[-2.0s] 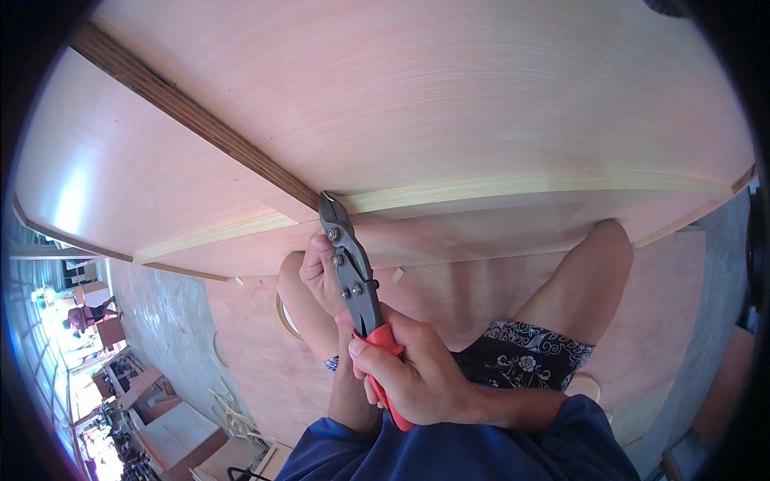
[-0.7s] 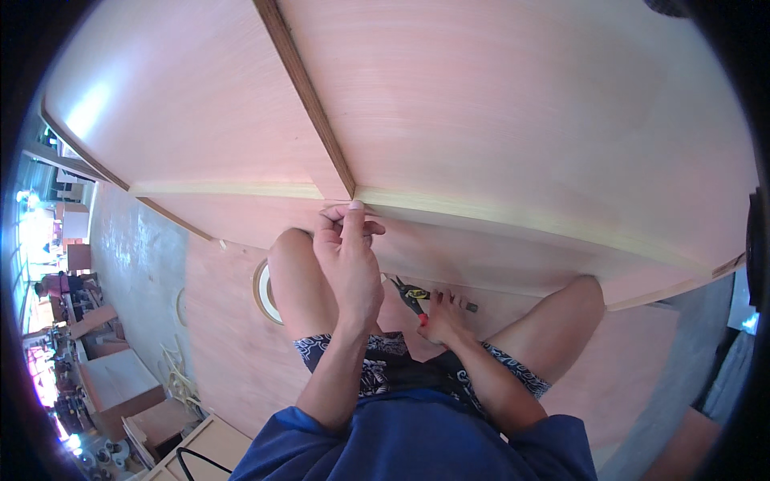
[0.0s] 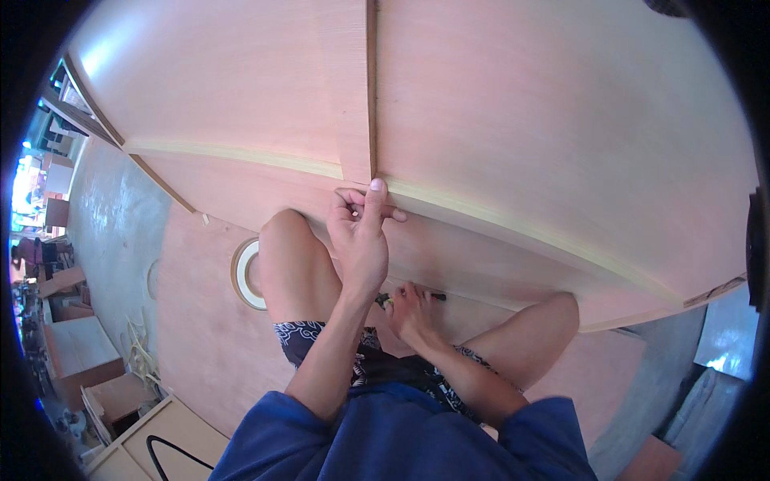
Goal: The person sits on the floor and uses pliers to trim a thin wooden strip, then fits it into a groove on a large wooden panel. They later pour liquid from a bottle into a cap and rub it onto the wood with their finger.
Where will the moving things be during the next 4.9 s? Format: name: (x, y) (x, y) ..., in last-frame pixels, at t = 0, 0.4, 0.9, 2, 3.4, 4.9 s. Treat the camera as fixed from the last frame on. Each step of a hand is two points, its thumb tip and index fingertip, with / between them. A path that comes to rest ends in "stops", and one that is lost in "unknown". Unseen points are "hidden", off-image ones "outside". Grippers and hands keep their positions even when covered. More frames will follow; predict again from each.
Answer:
pale wood edging strip: (559, 244) (555, 247) (517, 226) (558, 249) (582, 226) (556, 241)
left hand: (373, 179)/(369, 200) (373, 191)/(368, 202) (380, 194)/(377, 204) (371, 180)/(366, 190) (324, 155)/(330, 162) (345, 186)/(351, 171)
right hand: (390, 312)/(393, 290) (394, 190)/(387, 167) (396, 198)/(388, 170) (393, 192)/(398, 185) (381, 213)/(382, 202) (655, 296)/(664, 282)

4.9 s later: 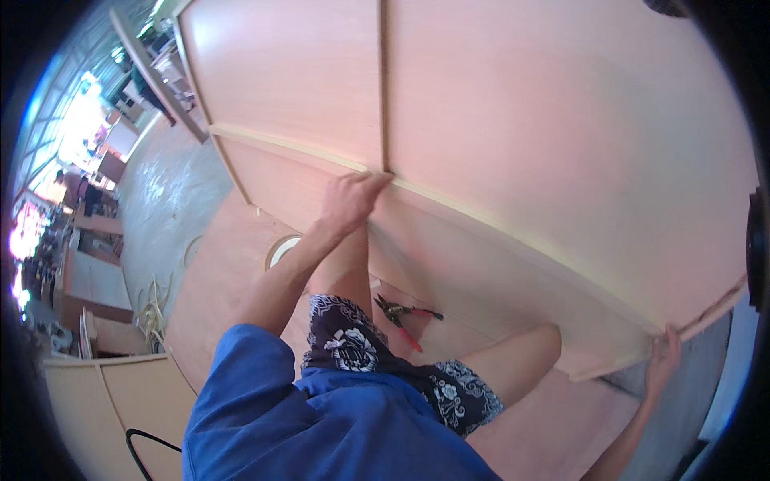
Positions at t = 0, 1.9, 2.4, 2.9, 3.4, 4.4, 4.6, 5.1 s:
pale wood edging strip: (547, 253) (543, 251) (550, 236) stops
left hand: (383, 185)/(389, 175) (398, 193)/(404, 186) (366, 248)/(357, 258) (326, 241)/(342, 237) (282, 136)/(307, 145) (279, 200)/(284, 194) (290, 195)/(294, 188) (266, 265)/(271, 254)
right hand: (661, 341)/(671, 326) (572, 291)/(581, 286) (471, 292)/(483, 293) (425, 280)/(433, 265) (593, 263)/(559, 265) (391, 450)/(394, 462) (407, 442)/(416, 457) (478, 443)/(481, 446)

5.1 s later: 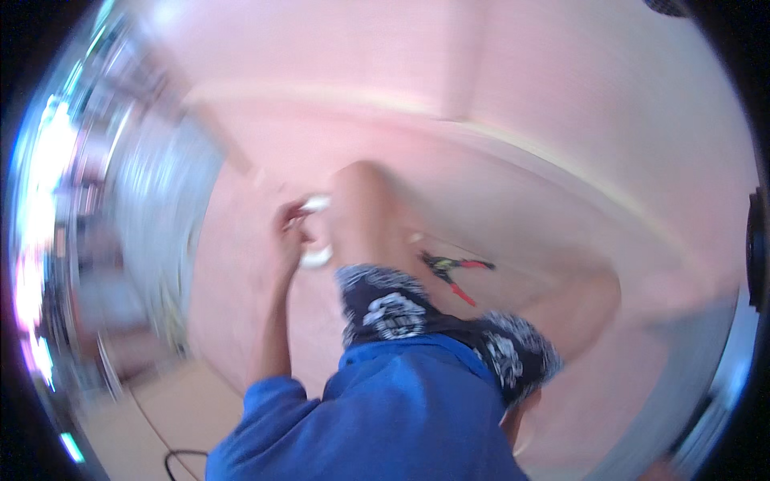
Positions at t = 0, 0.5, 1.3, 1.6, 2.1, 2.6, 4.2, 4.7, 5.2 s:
left hand: (300, 224)/(304, 209) (388, 358)/(387, 352) (272, 195)/(279, 190) unknown
right hand: (529, 382)/(531, 384) (575, 263)/(580, 259) unknown

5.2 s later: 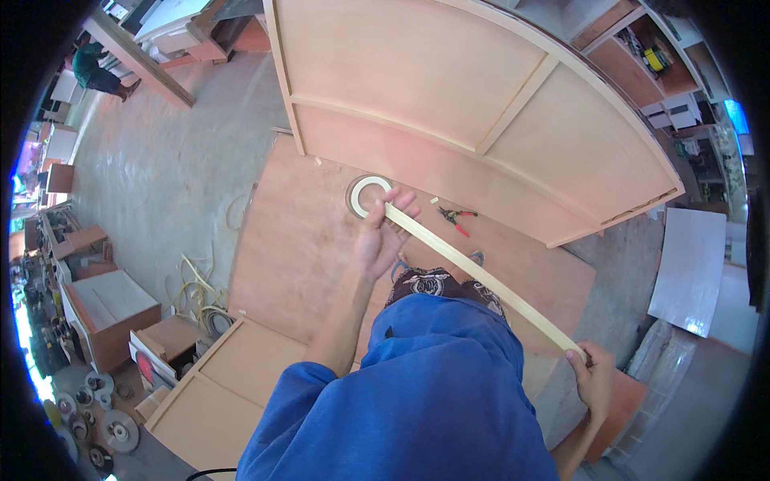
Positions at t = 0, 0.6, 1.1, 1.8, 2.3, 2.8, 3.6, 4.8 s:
long thin wood veneer strip: (505, 293) (491, 306) (481, 350) (530, 421) (466, 290) (461, 262) (467, 284) (511, 298)
left hand: (379, 201)/(398, 190) (340, 266)/(339, 259) (358, 243)/(382, 253) (479, 297)/(509, 306) (364, 244)/(371, 239) (379, 238)/(383, 237) (371, 239)/(373, 241) (545, 39)/(563, 40)
right hand: (568, 352)/(574, 352) (554, 337)/(559, 328) (495, 311)/(489, 298) (533, 306)/(563, 274) (374, 239)/(375, 237) (412, 231)/(412, 231) (426, 237)/(424, 237) (438, 295)/(429, 293)

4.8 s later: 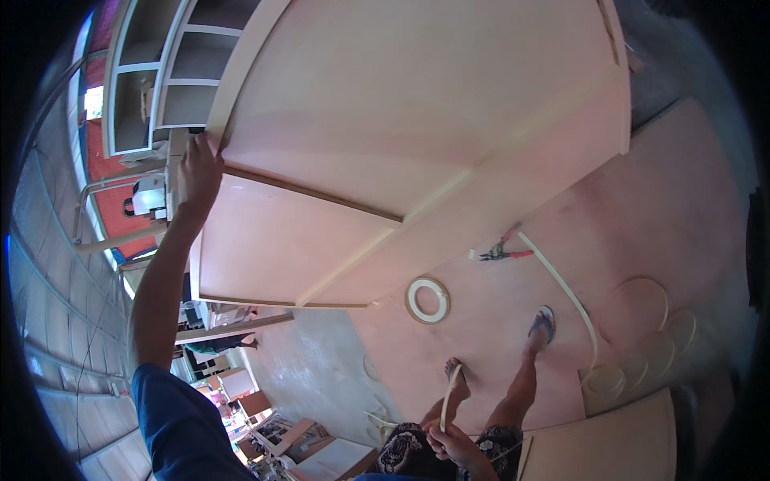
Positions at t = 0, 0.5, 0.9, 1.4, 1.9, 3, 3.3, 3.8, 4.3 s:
long thin wood veneer strip: (590, 331) (582, 353) outside (258, 476) (269, 462) hidden hidden (293, 14) (275, 22)
left hand: (216, 153)/(205, 138) (225, 146)/(221, 134) (238, 132)/(234, 120) (184, 398)/(179, 366) (213, 384)/(223, 372) (170, 323)/(173, 325) (193, 231)/(197, 227) (246, 155)/(252, 152) (230, 154)/(239, 149)
right hand: (431, 427)/(424, 428) (431, 417)/(422, 428) outside/(423, 477) outside/(262, 477) outside/(301, 468) unknown

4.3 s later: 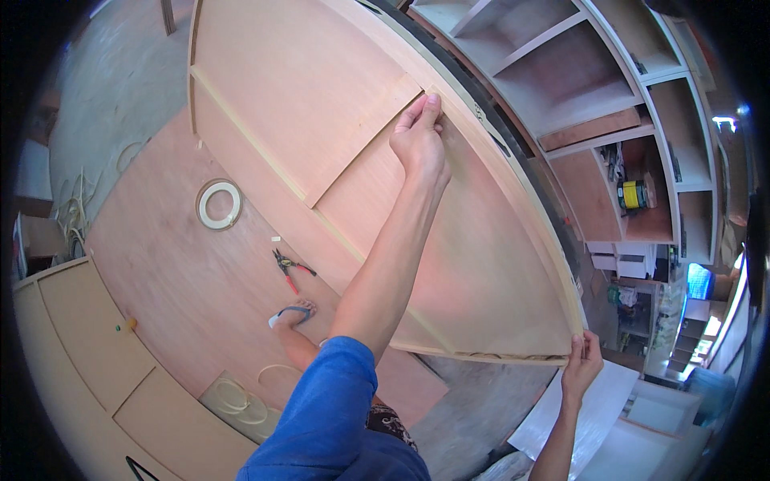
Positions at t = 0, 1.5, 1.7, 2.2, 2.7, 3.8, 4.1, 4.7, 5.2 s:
long thin wood veneer strip: (535, 228) (541, 288) (521, 286) (528, 265) (537, 260) (529, 262) (548, 297) (573, 438) (578, 447)
left hand: (432, 96)/(431, 96) (336, 46)/(344, 53) (335, 31)/(340, 38) (341, 13)/(337, 22) (343, 11)/(342, 17) (342, 15)/(345, 24) (418, 52)/(396, 46) (572, 442)/(573, 436) (577, 453)/(575, 448)
right hand: (581, 335)/(582, 333) (591, 359)/(596, 354) (578, 367)/(583, 364) (579, 361)/(583, 360) (578, 356)/(580, 358) (576, 363)/(578, 359) (569, 374)/(573, 369) (565, 446)/(573, 441) (568, 456)/(577, 449)

